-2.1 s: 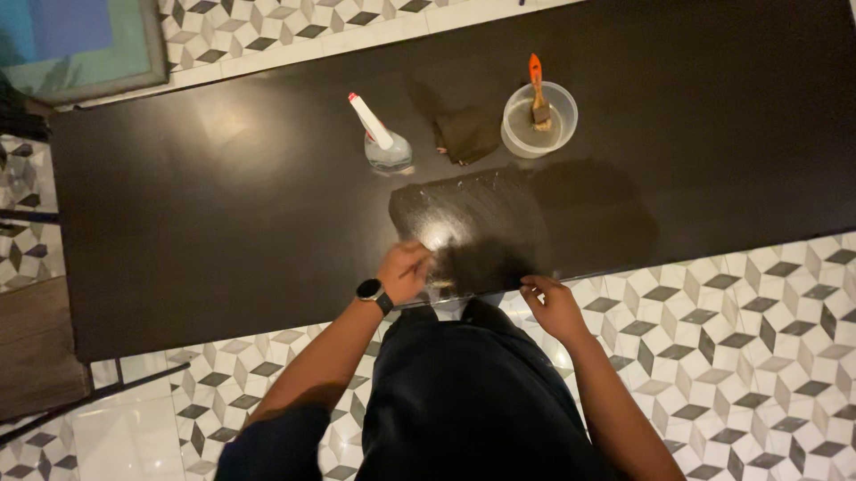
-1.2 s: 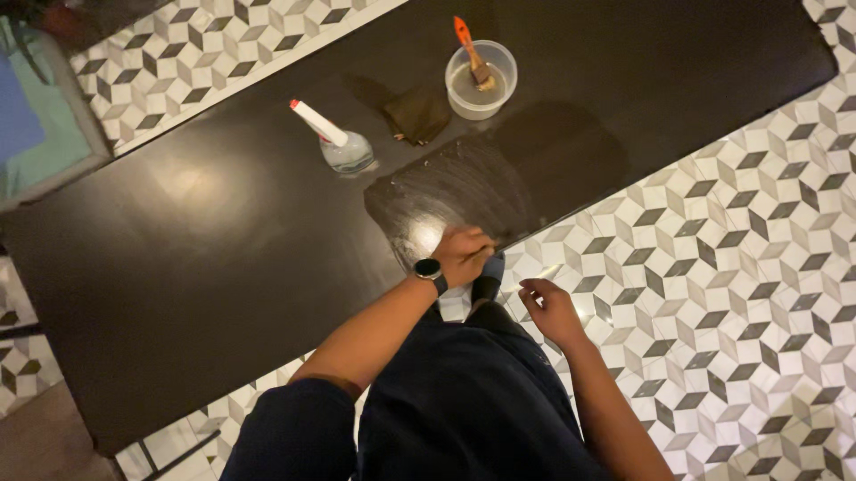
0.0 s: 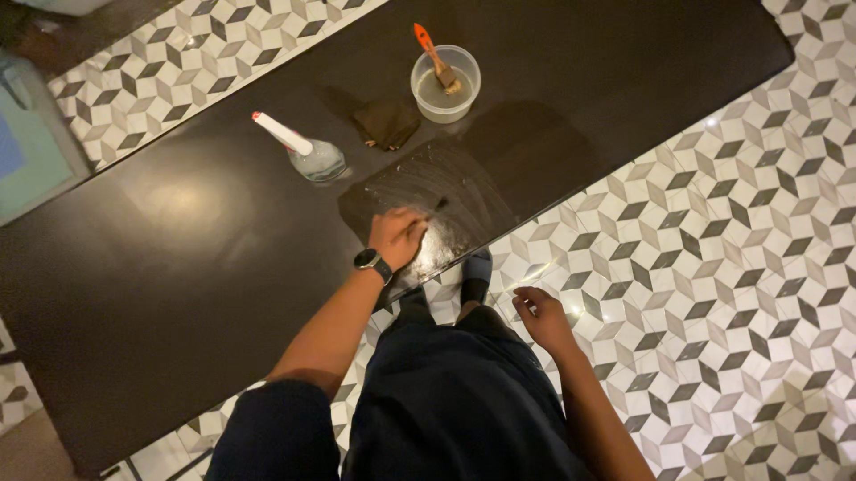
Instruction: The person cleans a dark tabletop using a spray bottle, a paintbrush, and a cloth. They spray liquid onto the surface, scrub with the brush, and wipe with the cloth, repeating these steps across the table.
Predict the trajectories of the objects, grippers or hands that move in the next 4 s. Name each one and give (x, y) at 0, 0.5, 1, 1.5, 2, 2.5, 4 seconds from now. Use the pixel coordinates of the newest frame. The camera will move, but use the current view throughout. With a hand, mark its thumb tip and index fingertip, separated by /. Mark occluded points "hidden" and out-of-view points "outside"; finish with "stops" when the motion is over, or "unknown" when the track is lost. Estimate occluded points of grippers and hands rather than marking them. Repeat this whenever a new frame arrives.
thin wooden brush with black bristles: (423, 218) (343, 233) (376, 256) (393, 267) (365, 256) (343, 232) (448, 213)
left hand: (428, 230)/(428, 227) (364, 230)/(362, 228) (396, 254)/(393, 254) (411, 261)/(409, 262) (383, 253)/(384, 254) (367, 229)/(368, 226) (452, 220)/(452, 216)
right hand: (515, 299)/(517, 292) (504, 297)/(504, 287) (497, 300)/(496, 291) (495, 305)/(496, 296) (495, 305)/(497, 297) (494, 305)/(494, 296) (515, 271)/(514, 264)

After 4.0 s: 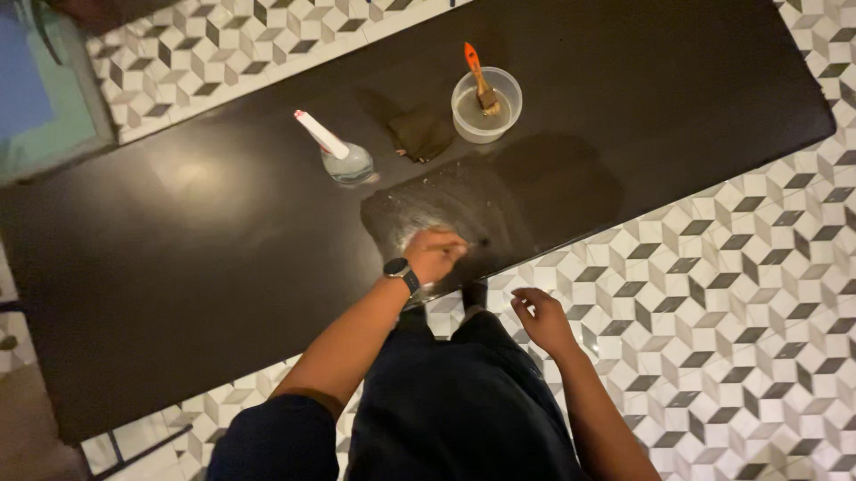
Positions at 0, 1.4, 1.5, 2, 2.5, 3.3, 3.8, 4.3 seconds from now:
thin wooden brush with black bristles: (457, 246) (494, 213) (515, 174) (499, 89) (508, 73) stops
orange-handled paintbrush: (480, 79) (480, 79) (480, 79) (480, 79) (542, 15) (563, 38) (562, 32) (555, 36)
left hand: (459, 244)/(459, 239) (492, 226)/(489, 219) (500, 198)/(494, 192) (491, 113)/(468, 107) (523, 127)/(482, 108) (536, 125)/(500, 96) (533, 122)/(491, 88) (535, 122)/(499, 96)
right hand: (514, 301)/(514, 293) (540, 189)/(541, 182) (549, 173)/(550, 167) (579, 165)/(577, 164) (506, 82)/(513, 53) (550, 86)/(547, 90) (548, 93)/(541, 87) (544, 98)/(542, 95)

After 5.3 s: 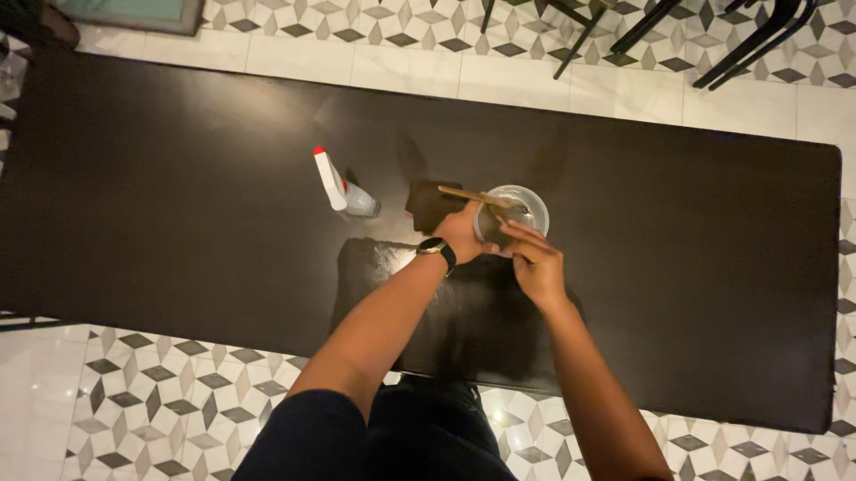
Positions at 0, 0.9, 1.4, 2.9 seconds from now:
orange-handled paintbrush: (514, 231) (502, 306) (503, 341) (441, 321)
spray bottle with white and red head: (344, 190) (360, 181) (371, 309) (336, 171)
left hand: (498, 250)/(486, 195) (375, 185)/(329, 147) (384, 314)/(392, 288) (343, 168)/(326, 164)
right hand: (517, 250)/(508, 247) (535, 341)/(534, 335) (525, 377)/(524, 371) (448, 342)/(449, 328)

